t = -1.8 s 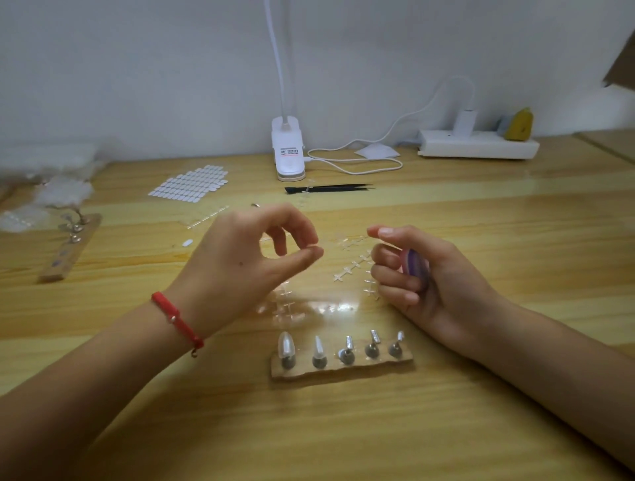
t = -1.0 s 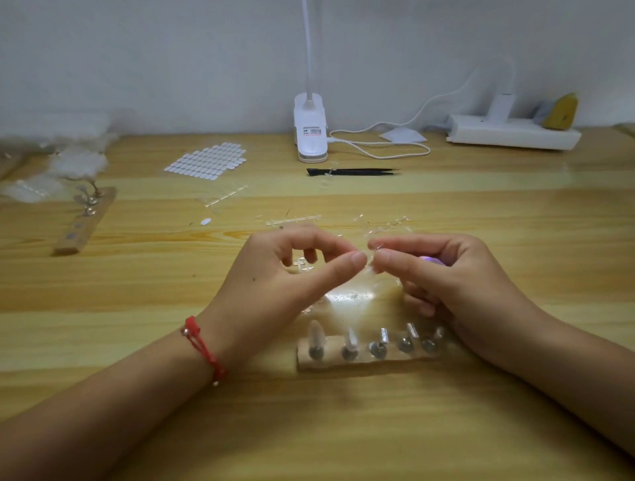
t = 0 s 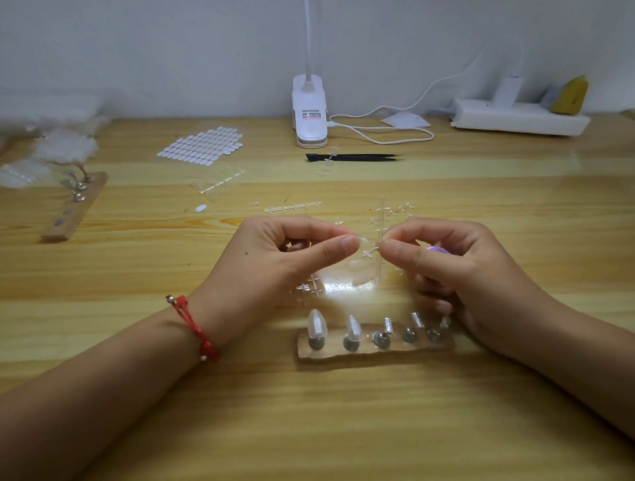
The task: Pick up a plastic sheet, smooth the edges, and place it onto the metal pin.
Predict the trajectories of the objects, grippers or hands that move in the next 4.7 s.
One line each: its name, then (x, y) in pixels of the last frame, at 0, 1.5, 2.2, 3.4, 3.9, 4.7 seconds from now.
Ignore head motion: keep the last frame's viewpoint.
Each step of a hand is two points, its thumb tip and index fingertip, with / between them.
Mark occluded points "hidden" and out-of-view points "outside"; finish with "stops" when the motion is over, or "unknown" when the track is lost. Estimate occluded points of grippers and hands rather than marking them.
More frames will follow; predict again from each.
purple nail buffer block: (439, 252) (385, 237) (371, 253) (372, 246) (371, 250) (379, 236)
clear plastic nail tip: (363, 244) (356, 222) (353, 235) (356, 239) (355, 238) (359, 250)
clear plastic nail tip sprue: (380, 244) (375, 294) stops
left hand: (363, 245)/(364, 241) (350, 224)/(353, 238) (351, 232)/(353, 248) (358, 239)/(354, 255) (356, 238)/(352, 257) (358, 245)/(356, 258)
right hand: (389, 259)/(380, 259) (400, 237)/(371, 202) (391, 251)/(362, 218) (391, 248)/(367, 215) (390, 256)/(365, 220) (396, 244)/(373, 217)

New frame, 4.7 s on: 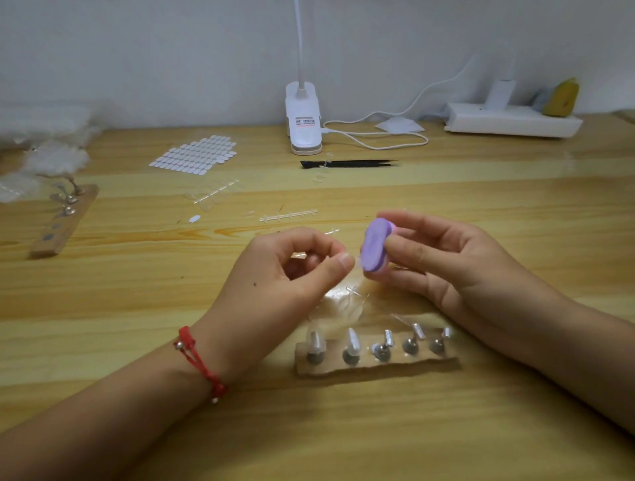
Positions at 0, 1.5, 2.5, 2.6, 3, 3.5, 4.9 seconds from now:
purple nail buffer block: (376, 245) (368, 262) (369, 259) (365, 269) (373, 252) (375, 246) (369, 249)
clear plastic nail tip: (356, 260) (350, 248) (348, 244) (349, 246) (349, 248) (355, 257) (350, 243)
left hand: (355, 255)/(353, 268) (346, 245)/(345, 261) (343, 243)/(342, 260) (346, 244)/(344, 261) (347, 243)/(346, 260) (352, 252)/(350, 267) (349, 238)/(348, 253)
right hand: (394, 254)/(370, 226) (388, 264)/(360, 235) (388, 262)/(362, 232) (384, 271)/(357, 239) (391, 254)/(368, 229) (394, 254)/(369, 226) (388, 260)/(379, 230)

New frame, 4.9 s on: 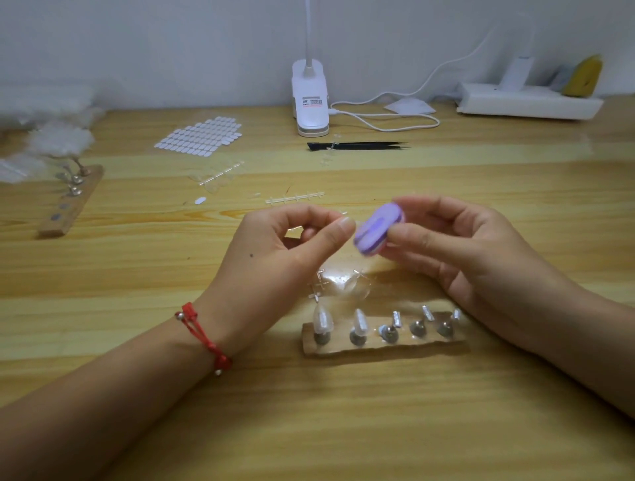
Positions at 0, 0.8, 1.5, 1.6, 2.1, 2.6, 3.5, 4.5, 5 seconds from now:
purple nail buffer block: (378, 229) (375, 232) (369, 248) (386, 220) (372, 236) (390, 210) (388, 214) (376, 240) (387, 217)
clear plastic nail tip: (358, 223) (341, 205) (364, 233) (358, 225) (350, 215) (359, 228) (358, 229) (364, 224) (374, 242)
left hand: (357, 218)/(357, 234) (337, 198)/(342, 207) (361, 225)/(360, 240) (354, 222)/(355, 237) (348, 210)/(350, 227) (359, 222)/(358, 239) (358, 226)/(357, 244) (359, 221)/(361, 238) (375, 240)/(376, 248)
right hand: (398, 240)/(389, 210) (390, 262)/(377, 217) (381, 270)/(372, 217) (407, 234)/(396, 186) (395, 251)/(389, 202) (411, 225)/(406, 185) (410, 225)/(403, 185) (388, 249)/(371, 221) (410, 223)/(390, 200)

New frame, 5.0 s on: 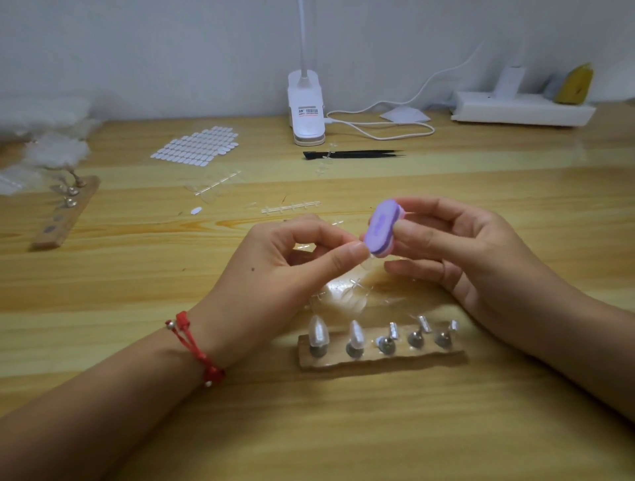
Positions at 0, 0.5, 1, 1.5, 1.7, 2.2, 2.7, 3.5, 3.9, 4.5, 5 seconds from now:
purple nail buffer block: (383, 227) (368, 275) (371, 248) (367, 267) (368, 260) (371, 256) (371, 250) (368, 255) (364, 252) (367, 253) (368, 260)
clear plastic nail tip: (370, 252) (360, 241) (365, 246) (359, 236) (365, 247) (359, 235) (367, 237) (349, 227) (356, 235) (363, 240) (342, 225)
left hand: (371, 250)/(372, 258) (357, 230)/(362, 234) (366, 237)/(370, 242) (356, 226)/(361, 226) (366, 237)/(370, 238) (357, 226)/(357, 230) (366, 235)/(368, 241) (351, 222)/(348, 228) (361, 229)/(357, 237) (368, 237)/(362, 254) (348, 218)/(341, 231)
right hand: (406, 233)/(385, 210) (377, 278)/(357, 254) (383, 260)/(368, 225) (381, 266)/(355, 242) (388, 263)/(361, 236) (394, 259)/(366, 228) (391, 256)/(366, 226) (376, 266)/(360, 230) (387, 260)/(364, 228) (384, 255)/(359, 227) (378, 264)/(361, 231)

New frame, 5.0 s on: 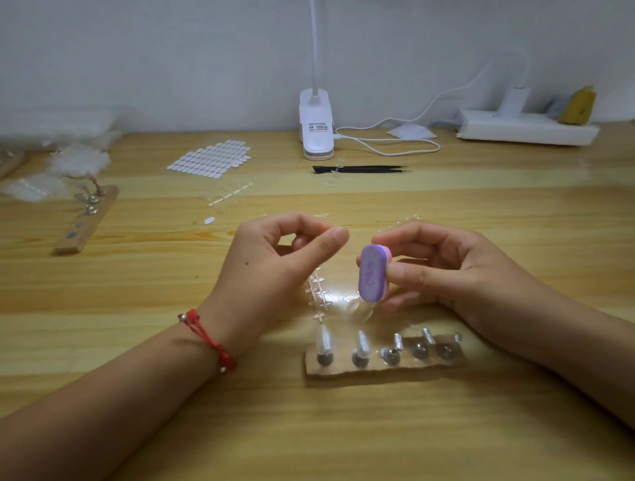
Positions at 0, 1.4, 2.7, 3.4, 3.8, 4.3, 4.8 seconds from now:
purple nail buffer block: (374, 273) (369, 276) (373, 267) (385, 251) (385, 249) (390, 241) (386, 249)
clear plastic nail tip: (350, 239) (360, 252) (362, 253) (366, 257) (357, 249) (367, 260) (369, 262)
left hand: (356, 232)/(349, 244) (359, 249)/(349, 259) (366, 250)/(363, 259) (365, 253)/(363, 261) (355, 246)/(353, 255) (368, 256)/(363, 264) (368, 258)/(364, 268)
right hand: (384, 277)/(368, 245) (379, 281)/(366, 249) (389, 272)/(388, 245) (403, 264)/(399, 238) (404, 259)/(397, 234) (414, 251)/(404, 231) (407, 259)/(400, 236)

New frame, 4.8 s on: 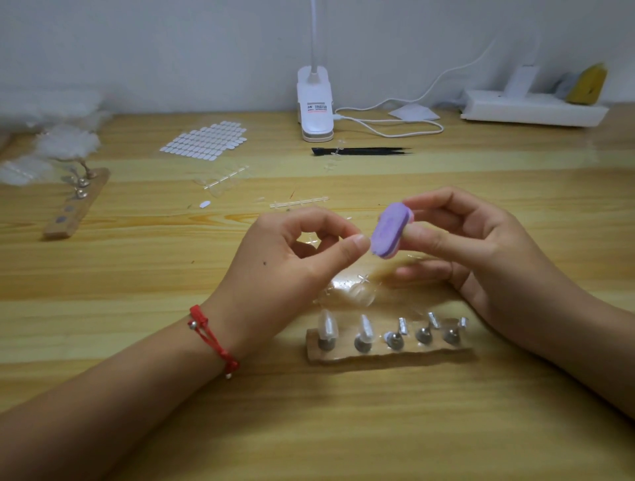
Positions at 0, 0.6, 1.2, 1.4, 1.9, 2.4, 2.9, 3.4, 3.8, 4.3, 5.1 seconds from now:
purple nail buffer block: (391, 230) (395, 222) (383, 243) (385, 242) (384, 244) (388, 240) (386, 245) (389, 238) (398, 232) (392, 239) (450, 236)
clear plastic nail tip: (372, 245) (373, 249) (360, 237) (362, 239) (362, 242) (364, 244) (364, 243) (357, 239) (357, 237) (354, 235) (381, 226)
left hand: (371, 241)/(367, 251) (373, 244)/(366, 256) (360, 228)/(351, 243) (361, 231)/(352, 249) (364, 235)/(353, 254) (362, 236)/(351, 254) (366, 233)/(349, 254) (356, 230)/(340, 251) (359, 227)/(342, 247) (355, 228)/(338, 248) (366, 221)/(378, 225)
right hand: (414, 240)/(405, 217) (418, 230)/(409, 207) (385, 266)/(390, 234) (386, 267)/(391, 233) (384, 265)/(391, 235) (385, 262)/(395, 233) (383, 266)/(393, 235) (385, 264)/(403, 229) (390, 260)/(407, 225) (381, 262)/(402, 224) (379, 234)/(396, 241)

